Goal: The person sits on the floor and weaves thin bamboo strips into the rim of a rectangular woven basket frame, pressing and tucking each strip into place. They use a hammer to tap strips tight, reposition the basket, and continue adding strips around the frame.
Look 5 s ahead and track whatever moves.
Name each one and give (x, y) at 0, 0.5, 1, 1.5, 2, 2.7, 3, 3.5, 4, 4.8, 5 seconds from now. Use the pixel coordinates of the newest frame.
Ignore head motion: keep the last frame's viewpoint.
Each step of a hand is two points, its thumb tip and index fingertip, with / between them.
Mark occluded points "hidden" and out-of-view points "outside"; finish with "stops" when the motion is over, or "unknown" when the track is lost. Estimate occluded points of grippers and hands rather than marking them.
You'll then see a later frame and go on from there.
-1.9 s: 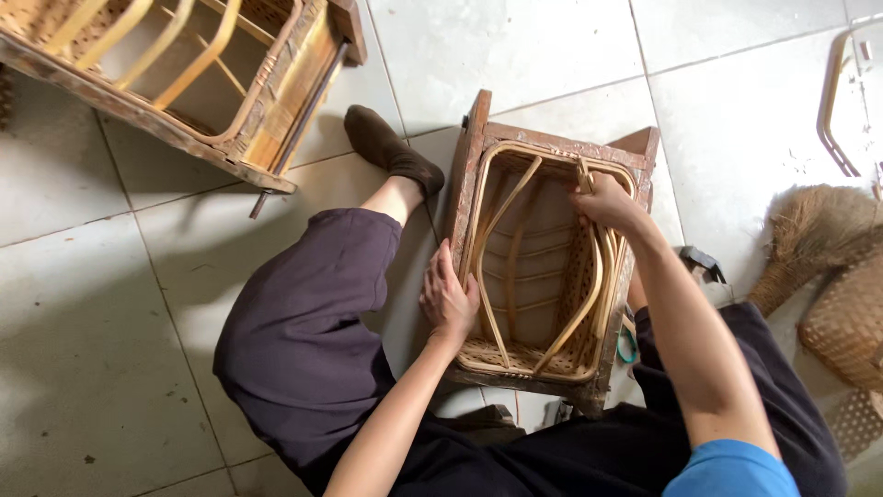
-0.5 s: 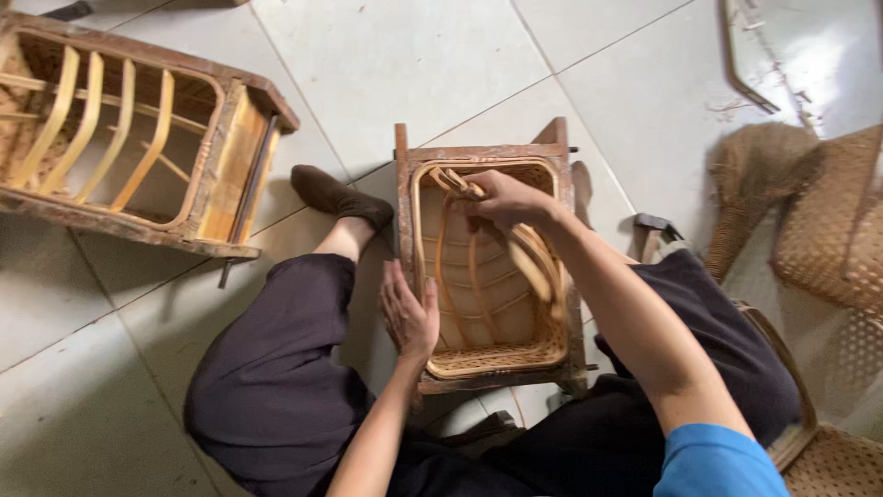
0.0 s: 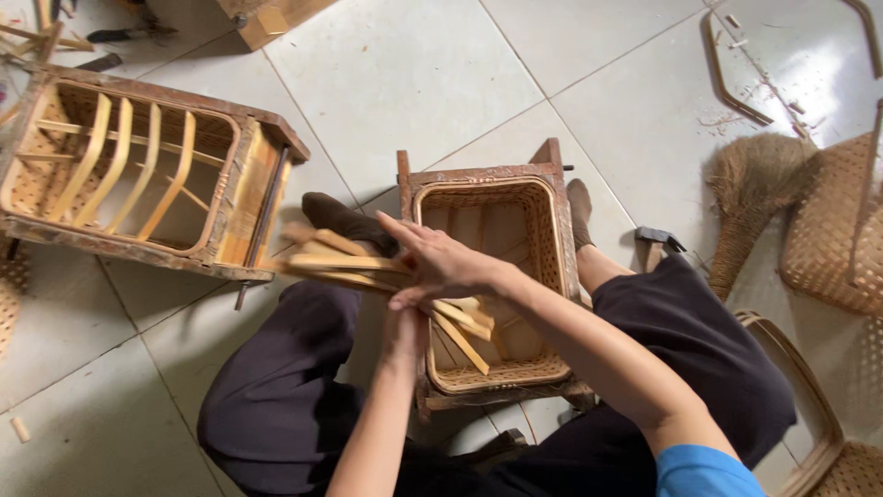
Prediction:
wooden mold holding woven basket: (490, 283) (490, 283) (484, 238) (485, 285) (488, 287) (490, 286) (491, 284) (488, 284) (487, 286) (490, 289) (497, 288)
bunch of wide bent bamboo strips: (386, 276) (375, 157) (284, 76) (201, 87) stops
pair of long bamboo strips: (470, 286) (470, 286) (470, 286) (470, 286) (453, 257) (603, 122) (631, 227) (652, 237) stops
left hand: (413, 275)/(410, 262) (426, 249)/(394, 215) (444, 279)/(413, 237) (444, 275)/(418, 236) (438, 286)/(415, 248) (433, 273)/(403, 246) (431, 274)/(399, 249) (429, 279)/(397, 254) (430, 282)/(397, 257) (427, 295)/(396, 260) (432, 296)/(402, 259)
right hand: (397, 309)/(384, 216) (427, 194)/(424, 177) (319, 104)/(310, 52) (492, 223)/(495, 221) (451, 271)/(460, 269) (575, 192)/(564, 184) (625, 221)/(633, 214) (468, 339)/(461, 331) (470, 327)/(463, 317) (466, 309)/(457, 298) (464, 309)/(461, 298)

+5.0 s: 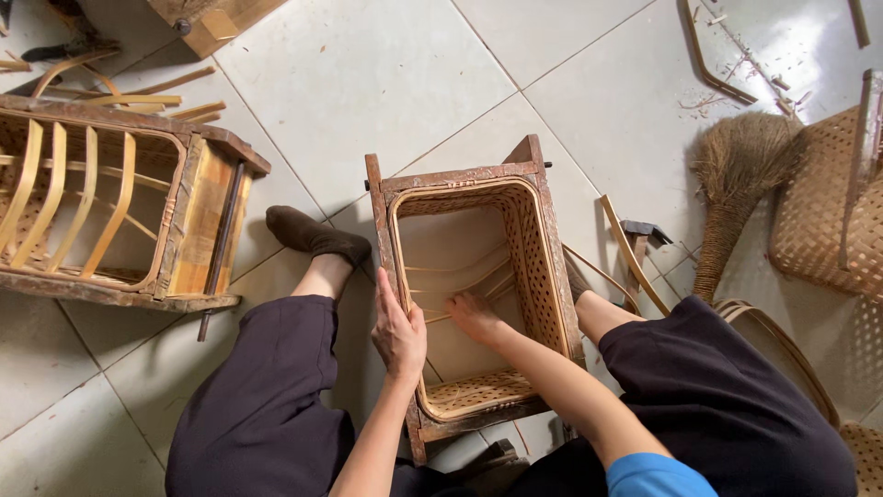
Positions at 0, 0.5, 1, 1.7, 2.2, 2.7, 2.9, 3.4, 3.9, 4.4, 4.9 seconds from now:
wooden mold holding woven basket: (473, 300) (465, 294) (467, 296) (466, 298) (469, 298) (466, 303) (464, 301) (465, 302) (466, 303) (472, 302) (442, 300)
bunch of short bamboo strips: (466, 297) (464, 300) (458, 287) (459, 267) (457, 313) (617, 259) (596, 289) stops
thin rectangular bamboo hoop: (475, 300) (475, 300) (475, 300) (475, 300) (475, 300) (475, 300) (475, 300) (465, 303) (467, 302) (474, 271) (673, 203)
left hand: (411, 307)/(376, 271) (399, 305)/(366, 271) (402, 301)/(368, 267) (400, 302)/(370, 267) (401, 298)/(368, 265) (570, 393)/(516, 397) (572, 400)/(520, 404) (571, 402)/(517, 399) (573, 400)/(533, 368) (563, 401)/(543, 353) (435, 415)/(449, 391)
right hand: (449, 314)/(445, 302) (447, 321)/(445, 313) (441, 293)/(437, 285) (438, 267)/(437, 263) (457, 324)/(459, 320) (592, 260)/(600, 250) (576, 239)/(579, 216) (495, 312)/(479, 283) (495, 293)/(506, 286) (538, 169)/(530, 152) (705, 279)/(688, 276)

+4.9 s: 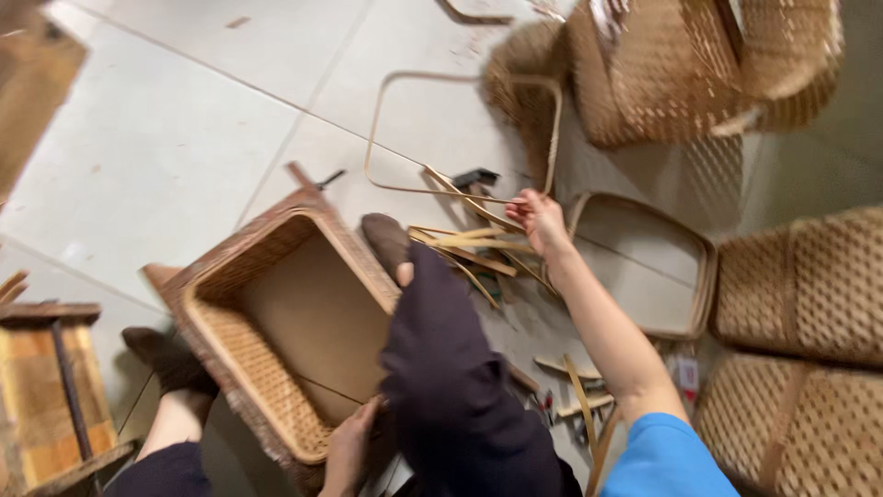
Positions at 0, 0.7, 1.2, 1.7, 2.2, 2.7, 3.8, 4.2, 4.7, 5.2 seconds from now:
wooden mold holding woven basket: (290, 331) (276, 351) (282, 366) (282, 366) (270, 331) (272, 329) (279, 333) (281, 339) (274, 324) (268, 301)
thin rectangular bamboo hoop: (464, 135) (485, 149) stops
dark-bladed knife: hidden (488, 351) (491, 302) stops
metal socket wrench: hidden hidden (509, 341) (482, 257) (390, 205) (352, 226) (362, 226) (376, 213) (376, 200) (389, 190)
left hand: (375, 425)/(378, 397) (353, 469)/(338, 427) outside/(196, 482) (132, 431)/(136, 413) (189, 301)/(193, 314) (194, 317)/(207, 328) (193, 324)/(207, 332) (196, 321)/(211, 329) (208, 295)/(226, 302) (213, 285)/(226, 291)
right hand: (526, 184)/(516, 187) (487, 396)/(480, 366) (515, 356)/(521, 335) (481, 262)/(473, 249) (368, 204)/(361, 189) (347, 237)/(355, 231) (359, 229)/(347, 206) (476, 307)/(479, 307) (380, 214)/(357, 181) (333, 217)/(336, 212)

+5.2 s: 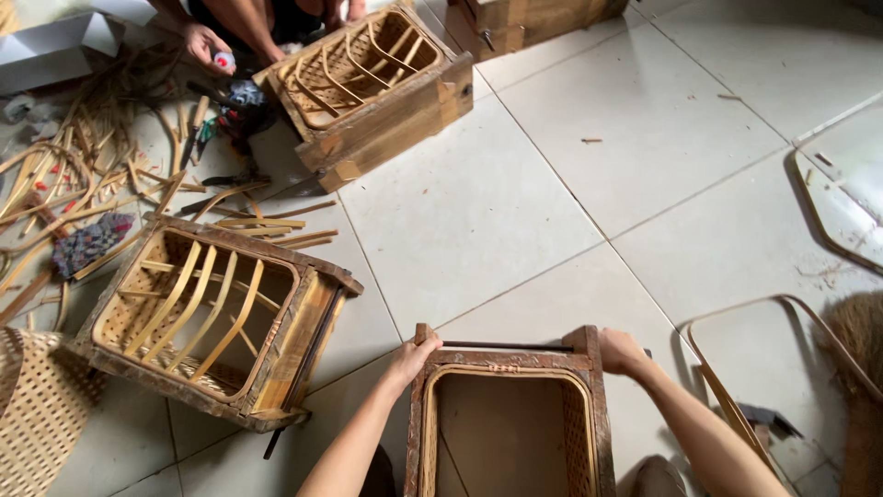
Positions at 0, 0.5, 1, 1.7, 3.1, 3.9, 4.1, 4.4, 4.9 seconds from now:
wooden mold holding woven basket: (508, 431) (505, 429) (505, 429) (507, 448) (524, 493) (527, 496) (526, 492) (525, 490) (532, 492)
metal socket wrench: (628, 355) (629, 354) (631, 353) (626, 352) (601, 368) stops
left hand: (439, 342)/(437, 349) (443, 340)/(437, 353) (442, 341)/(439, 355) (442, 340)/(440, 348) (400, 350)/(385, 349) stops
right hand: (570, 354)/(571, 347) (572, 351)/(576, 347) (597, 337)/(594, 335) (579, 360)/(587, 326) (584, 348)/(575, 339) (588, 351)/(577, 344) stops

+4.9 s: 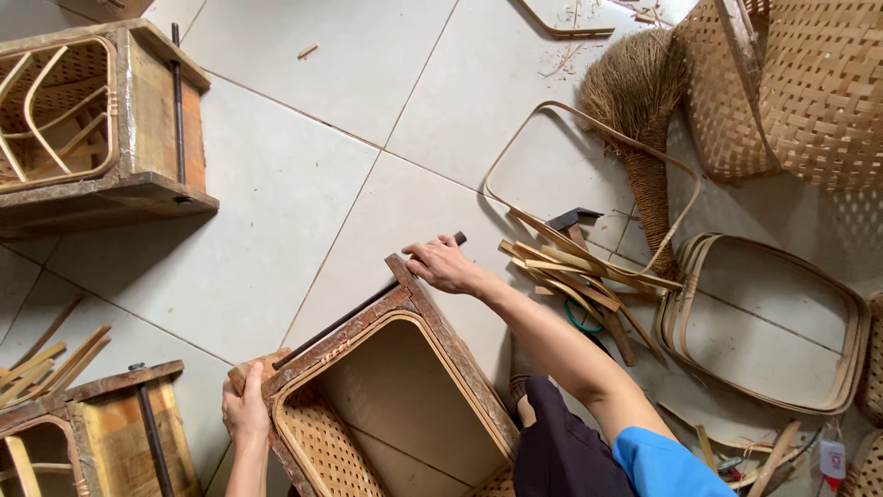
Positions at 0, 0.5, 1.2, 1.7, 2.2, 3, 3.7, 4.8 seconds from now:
wooden mold holding woven basket: (390, 414) (395, 416) (397, 414) (403, 413) (406, 412) (333, 315) (307, 325) (300, 326)
metal socket wrench: (447, 246) (446, 246) (427, 256) (336, 292) (469, 348) (477, 270) (486, 365) (490, 363)
left hand: (257, 365)/(249, 372) (260, 365)/(254, 373) (265, 356)/(252, 346) (271, 356)/(260, 344) (365, 474)/(327, 452) (324, 444)/(306, 422) (349, 493)/outside (340, 492)/(326, 488)
right hand: (407, 252)/(403, 247) (405, 246)/(402, 245) (444, 255)/(426, 245) (347, 293)/(346, 284) (475, 371)/(458, 298) (481, 280)/(475, 266) (503, 384)/(506, 371) (484, 363)/(471, 345)

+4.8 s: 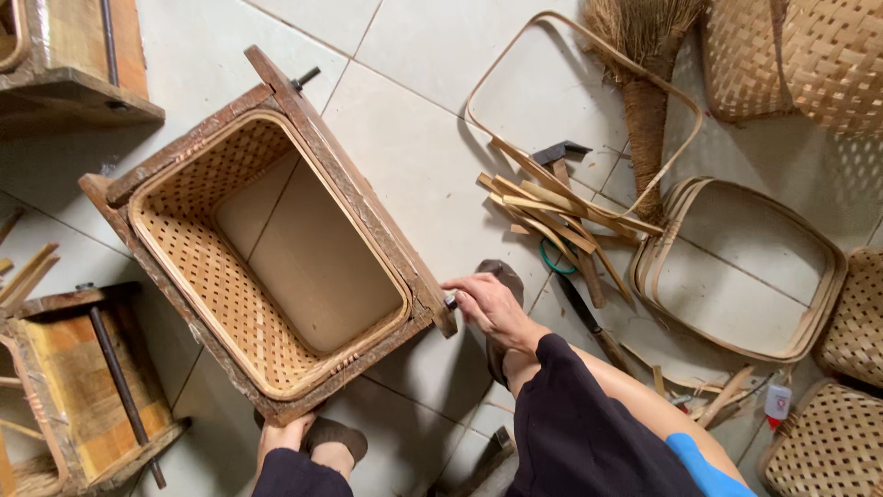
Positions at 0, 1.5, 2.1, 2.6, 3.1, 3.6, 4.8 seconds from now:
wooden mold holding woven basket: (269, 253) (263, 253) (269, 251) (269, 250) (284, 239) (290, 220) (287, 224)
metal socket wrench: (454, 300) (534, 256) stops
left hand: (311, 411)/(299, 406) (305, 414)/(282, 416) (310, 416)/(289, 416) (311, 414)/(290, 412) (324, 390)/(307, 372) (319, 368)/(288, 342) (313, 358)/(275, 325)
right hand: (453, 298)/(441, 280) (454, 285)/(441, 279) (459, 289)/(445, 288) (459, 287)/(448, 281) (452, 320)/(442, 265) (445, 289)/(437, 254) (461, 281)/(455, 253)

